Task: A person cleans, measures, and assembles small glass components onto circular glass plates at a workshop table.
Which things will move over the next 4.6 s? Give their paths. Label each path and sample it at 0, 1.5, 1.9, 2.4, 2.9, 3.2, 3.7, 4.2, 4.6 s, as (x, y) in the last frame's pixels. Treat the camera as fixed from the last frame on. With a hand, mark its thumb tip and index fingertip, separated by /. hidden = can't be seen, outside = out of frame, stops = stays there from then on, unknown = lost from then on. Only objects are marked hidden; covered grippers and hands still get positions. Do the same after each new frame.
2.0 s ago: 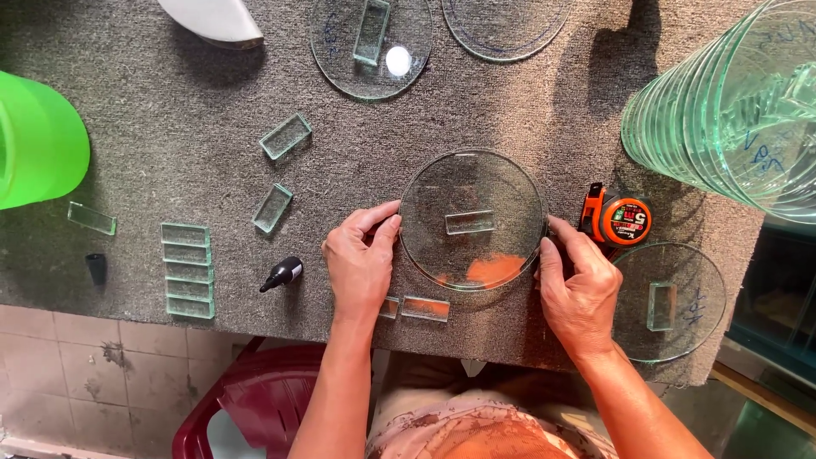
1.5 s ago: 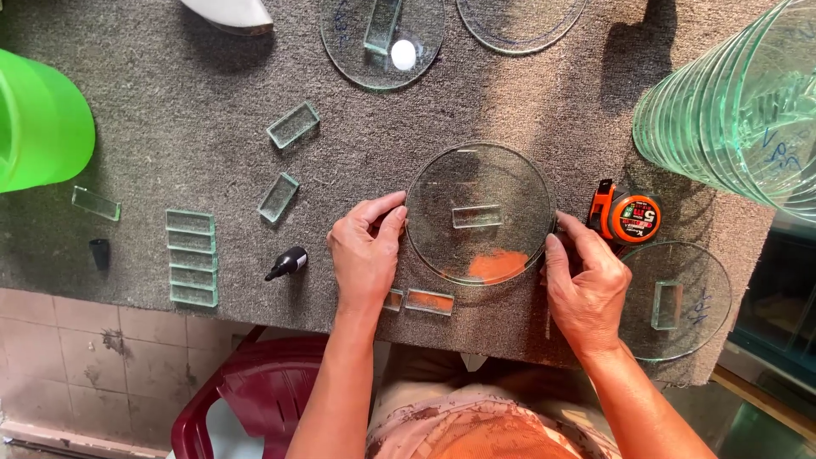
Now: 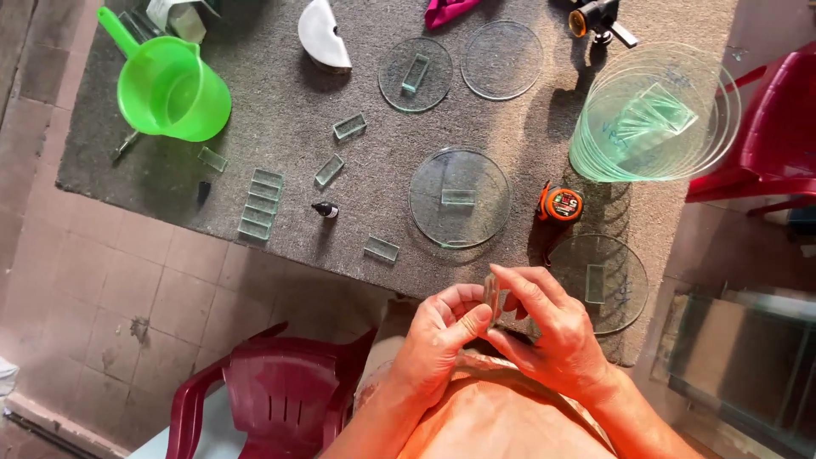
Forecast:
small black glue bottle: (326, 209) (326, 209) (331, 208) (432, 274) (415, 280) (408, 279) (458, 260) (476, 215) (475, 209)
small rectangular glass block: (492, 298) (322, 279) (307, 259) (358, 228) (351, 221) stops
left hand: (491, 310)/(497, 299) (314, 280)/(315, 266) (303, 254)/(299, 234) (369, 236)/(361, 207) (396, 261)/(385, 264) (392, 271)/(395, 251) (359, 229)/(354, 209) (351, 234)/(337, 218) (350, 231)/(337, 219)
right hand: (487, 326)/(496, 271) (341, 241)/(347, 218) (319, 213)/(326, 196) (420, 280)/(429, 259) (407, 285)/(416, 268) (401, 287)/(410, 267) (443, 264)/(465, 255) (461, 209)/(482, 205) (461, 204)/(475, 199)

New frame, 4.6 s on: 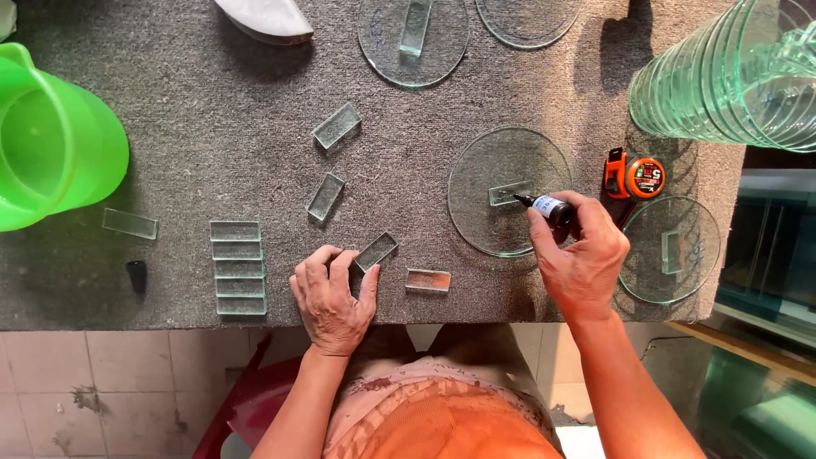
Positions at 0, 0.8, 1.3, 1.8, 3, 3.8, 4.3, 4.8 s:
small black glue bottle: (552, 210) (548, 206) (549, 204) (548, 202) (557, 208) (551, 205) (483, 282) (356, 244)
small rectangular glass block: (375, 252) (375, 252) (375, 252) (375, 252) (375, 252) (375, 252) (364, 255) (331, 334)
left hand: (376, 266)/(354, 255) (374, 264)/(354, 254) (375, 276)/(354, 252) (373, 277)/(354, 252) (683, 410)/(660, 390) (377, 268)/(347, 239) (365, 262)/(349, 251) (331, 342)/(310, 327)
right hand: (533, 208)/(553, 199) (531, 205)/(551, 196) (530, 201)/(550, 192) (530, 200)/(548, 190) (538, 207)/(560, 198) (532, 203)/(551, 196) (493, 299)/(485, 264) (362, 256)/(357, 240)

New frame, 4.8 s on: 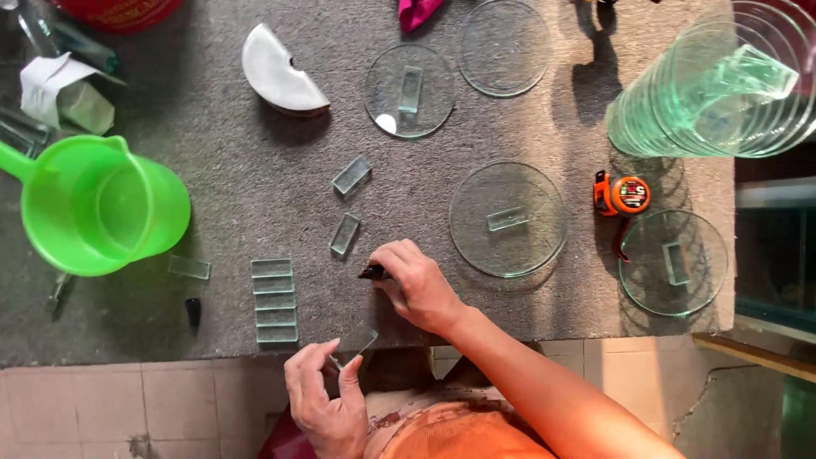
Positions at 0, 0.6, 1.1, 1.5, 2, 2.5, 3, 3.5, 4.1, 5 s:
small rectangular glass block: (354, 349) (506, 295) (529, 261) (513, 218) stops
left hand: (354, 355)/(336, 343) (493, 305)/(486, 284) (532, 268)/(516, 244) (506, 239)/(487, 210) (503, 232)/(491, 212) stops
right hand: (379, 281)/(374, 266) (528, 312)/(525, 284) (546, 265)/(536, 245) (528, 221)/(526, 204) (526, 217)/(523, 203) (523, 217)/(521, 203) (536, 216)/(534, 191) (532, 221)/(526, 200) stops

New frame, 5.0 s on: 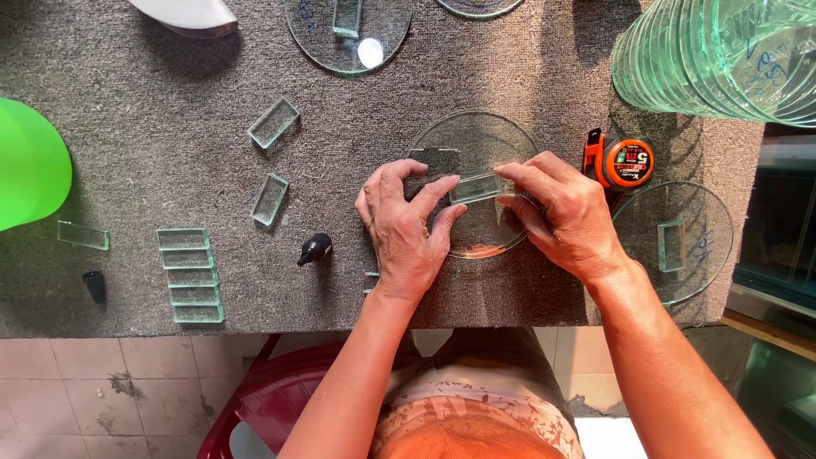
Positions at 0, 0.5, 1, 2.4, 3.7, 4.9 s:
left hand: (464, 203)/(452, 185) (463, 202)/(452, 186) (464, 202)/(452, 184) (465, 204)/(452, 182) (459, 259)/(409, 195) (452, 194)/(398, 158)
right hand: (500, 192)/(498, 173) (501, 191)/(499, 181) (502, 188)/(497, 176) (502, 191)/(497, 166) (527, 253)/(544, 227) (510, 181)/(557, 162)

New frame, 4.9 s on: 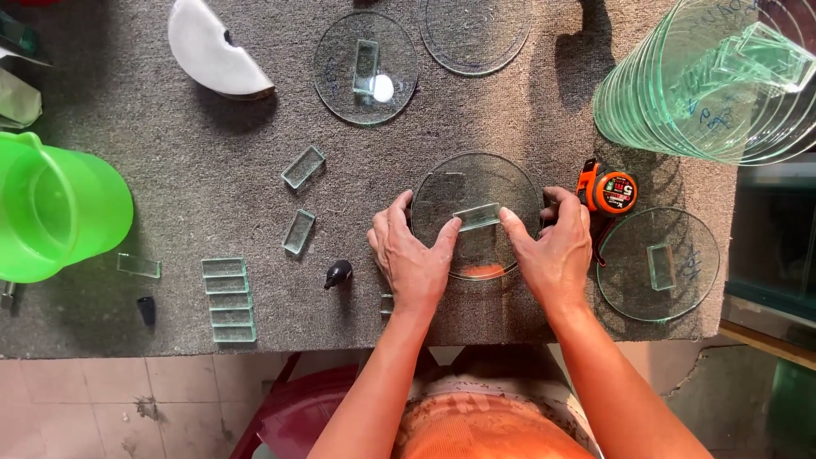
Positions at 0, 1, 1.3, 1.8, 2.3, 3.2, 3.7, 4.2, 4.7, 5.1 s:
left hand: (455, 223)/(407, 193) (457, 223)/(408, 193) (456, 224)/(407, 194) (456, 224)/(407, 193) (455, 225)/(407, 192) (455, 225)/(405, 192) (445, 243)/(416, 203) (442, 249)/(410, 201) stops
right hand: (507, 210)/(548, 192) (505, 209)/(548, 197) (505, 208)/(550, 196) (504, 208)/(549, 197) (505, 208)/(549, 197) (505, 208)/(548, 197) (465, 236)/(513, 206) (454, 231)/(504, 210) stops

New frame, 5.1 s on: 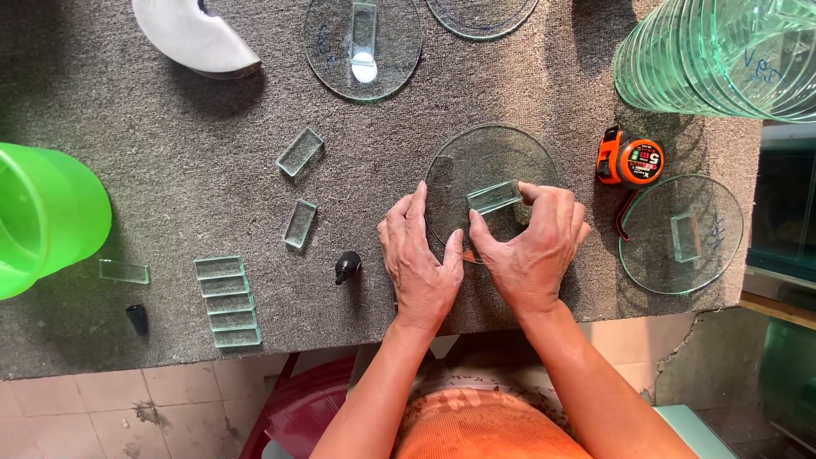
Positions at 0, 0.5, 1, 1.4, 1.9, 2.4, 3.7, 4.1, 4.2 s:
left hand: (458, 234)/(422, 183) (458, 234)/(422, 184) (458, 234)/(421, 184) (458, 234)/(422, 184) (458, 234)/(421, 184) (458, 234)/(422, 184) (426, 333)/(433, 238) (349, 396)/(468, 296) (342, 389)/(466, 296)
right hand: (474, 213)/(520, 192) (472, 213)/(520, 193) (472, 212)/(519, 195) (472, 213)/(518, 197) (473, 212)/(520, 191) (473, 213)/(519, 193) (684, 330)/(589, 276) outside/(516, 431) (749, 454)/(595, 421)

